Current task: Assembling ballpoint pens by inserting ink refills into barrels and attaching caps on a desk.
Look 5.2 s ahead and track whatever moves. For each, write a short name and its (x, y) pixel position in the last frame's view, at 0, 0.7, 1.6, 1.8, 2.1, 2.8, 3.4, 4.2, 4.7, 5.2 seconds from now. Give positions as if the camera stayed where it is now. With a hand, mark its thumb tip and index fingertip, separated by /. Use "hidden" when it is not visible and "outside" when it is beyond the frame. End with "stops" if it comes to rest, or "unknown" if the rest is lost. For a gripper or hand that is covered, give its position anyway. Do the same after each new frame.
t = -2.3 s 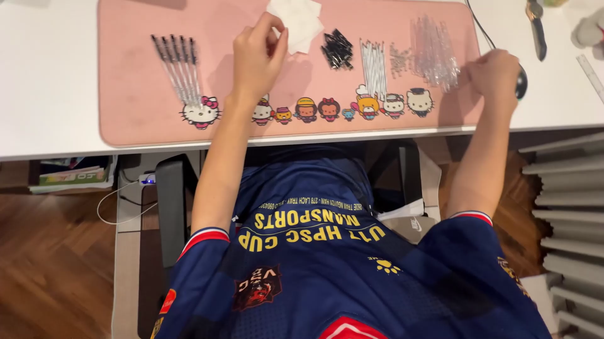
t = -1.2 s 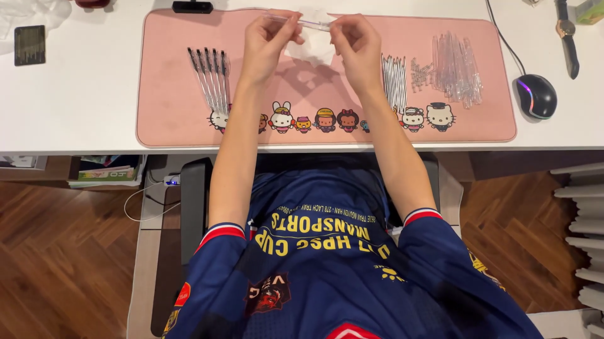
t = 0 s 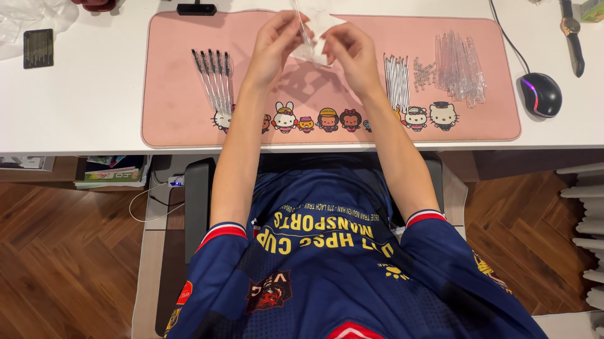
clear pen barrel: (304, 28) (310, 23) (309, 38) (296, 30) (278, 20) (290, 17) (292, 18) (295, 18) (290, 15) (290, 19)
white tissue sheet: (317, 37) (317, 37) (317, 37) (317, 37) (310, 34) (313, 27) (316, 34) (304, 47) stops
left hand: (299, 22)/(308, 20) (300, 26)/(300, 21) (302, 21)/(309, 26) (280, 10)/(287, 14) (262, 7)/(268, 8) (291, 17)/(295, 12) (311, 30)/(308, 32) (290, 14)/(298, 21) (293, 14)/(289, 22) (286, 9)/(286, 15)
right hand: (327, 36)/(324, 39) (331, 35)/(337, 42) (314, 53)/(317, 54) (318, 43)/(320, 48) (302, 49)/(317, 31) (337, 8)/outside (313, 23)/(312, 19) (308, 28)/(304, 37) (302, 33)/(303, 45) (303, 35)/(303, 47)

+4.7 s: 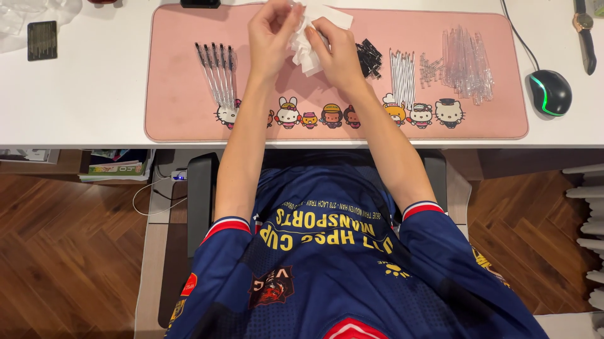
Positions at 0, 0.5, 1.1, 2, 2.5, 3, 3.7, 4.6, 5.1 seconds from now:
clear pen barrel: (296, 9) (297, 13) (295, 3) (293, 4) (289, 4) (294, 2) (286, 0) hidden hidden
white tissue sheet: (307, 45) (309, 47) (311, 44) (309, 44) (308, 44) (309, 43) (308, 45) (328, 19) (329, 24)
left hand: (300, 8)/(296, 17) (293, 3)/(293, 10) (306, 11)/(308, 23) (304, 12)/(300, 18) (293, 7)/outside (302, 12)/(307, 10) (291, 7)/outside (321, 30)/(316, 32) (319, 39)/(323, 40)
right hand: (309, 28)/(309, 41) (310, 30)/(309, 43) (314, 27)/(314, 43) (314, 29)/(312, 40) (312, 27)/(310, 42) (313, 26)/(311, 38) (311, 30)/(310, 42) (335, 19)/(327, 19) (338, 7)/(333, 26)

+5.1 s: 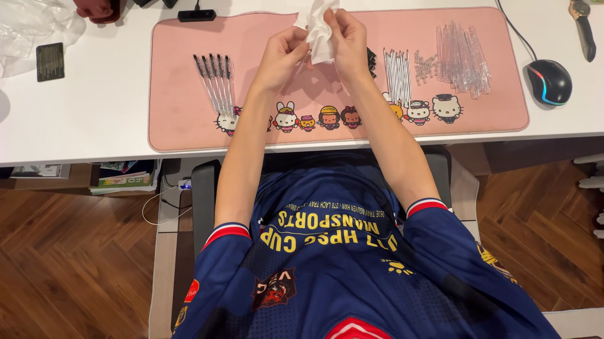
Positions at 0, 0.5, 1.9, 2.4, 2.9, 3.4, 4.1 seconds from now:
clear pen barrel: hidden hidden (296, 13) (294, 16) (292, 19) (289, 23) (281, 24)
white tissue sheet: (319, 28) (318, 30) (324, 18) (314, 30) (319, 31) (304, 55) (303, 55)
left hand: (311, 43)/(315, 44) (313, 45)/(315, 44) (294, 23)/(298, 23) (310, 47)/(316, 42) (302, 44)/(311, 36) (285, 14)/(295, 19) (277, 13)/(274, 15)
right hand: (327, 11)/(324, 29) (325, 12)/(318, 15) (345, 3)/(346, 24) (321, 15)/(326, 37) (326, 12)/(319, 19) (298, 40)/(322, 55) (297, 43)/(298, 57)

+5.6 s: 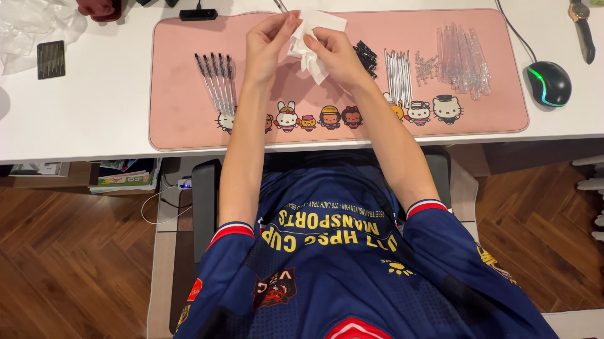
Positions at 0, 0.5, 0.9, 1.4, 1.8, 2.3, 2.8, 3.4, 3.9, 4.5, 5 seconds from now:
clear pen barrel: (283, 8) (281, 13) (281, 12) (265, 28) (266, 30) (267, 33) (273, 36) (283, 43) (286, 43) (288, 42) (288, 37)
white tissue sheet: (309, 51) (307, 52) (307, 52) (315, 31) (345, 22) (321, 22) (309, 28) (308, 35) (318, 38) stops
left hand: (294, 20)/(299, 19) (286, 16)/(286, 17) (286, 15)/(290, 12) (252, 8)/(261, 10) (254, 10)/(266, 12) (256, 9)/(269, 12) (265, 12)/(275, 19) (275, 16)/(284, 18) (282, 20)/(288, 19) (286, 21)/(292, 22) (289, 21)/(295, 21)
right hand: (303, 36)/(314, 55) (302, 37)/(325, 52) (302, 39)/(319, 56) (327, 14)/(322, 29) outside (344, 2)/(325, 3) (333, 13)/(331, 12) (331, 42)/(324, 35) (429, 68)/(426, 73) (427, 83)/(429, 88) (432, 81)/(431, 87)

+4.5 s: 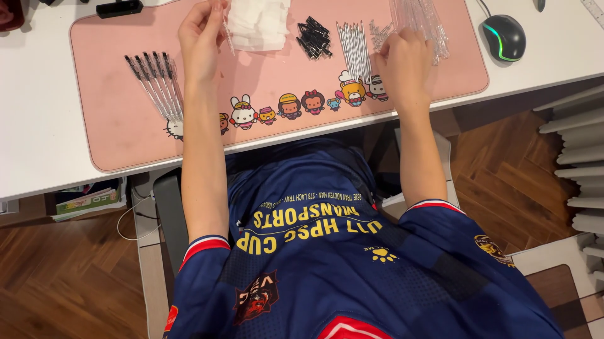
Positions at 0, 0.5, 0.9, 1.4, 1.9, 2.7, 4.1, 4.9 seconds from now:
clear pen barrel: (227, 30) (225, 25) (228, 26) (234, 3) outside (252, 2) (256, 13) (272, 13)
small clear pen end plug: hidden hidden hidden (278, 31) (280, 20) outside (287, 4) outside
left hand: (219, 6)/(227, 6) (222, 6)/(230, 4) (218, 6)/(229, 4) (235, 15)/(244, 20) (240, 18)/(245, 0) (239, 17)/(235, 15) (244, 20)/(234, 10) (264, 39)/(263, 30)
right hand: (384, 55)/(387, 60) (389, 51)/(389, 59) (380, 42)/(380, 44) (278, 28)/(291, 27) (287, 14)/(294, 15) (298, 0)/outside outside/(290, 2) outside

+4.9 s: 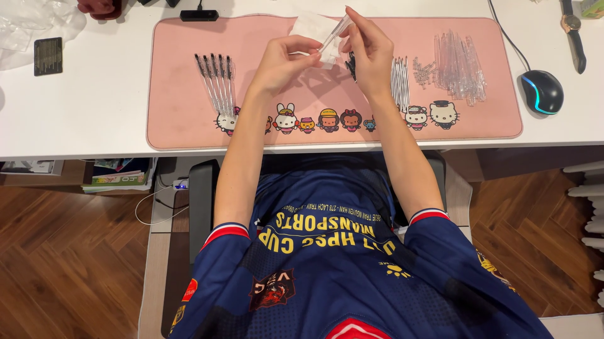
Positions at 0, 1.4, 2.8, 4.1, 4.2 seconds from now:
clear pen barrel: (332, 36) (305, 38) (294, 63) (282, 99) (282, 99)
left hand: (320, 57)/(320, 49) (305, 38)/(310, 36) (294, 54)/(294, 55) (297, 40)/(299, 47) (306, 30)/(312, 35)
right hand: (354, 27)/(347, 8) (404, 36)/(403, 40) (420, 86)/(423, 96) (409, 46)/(412, 41) (391, 43)/(389, 33)

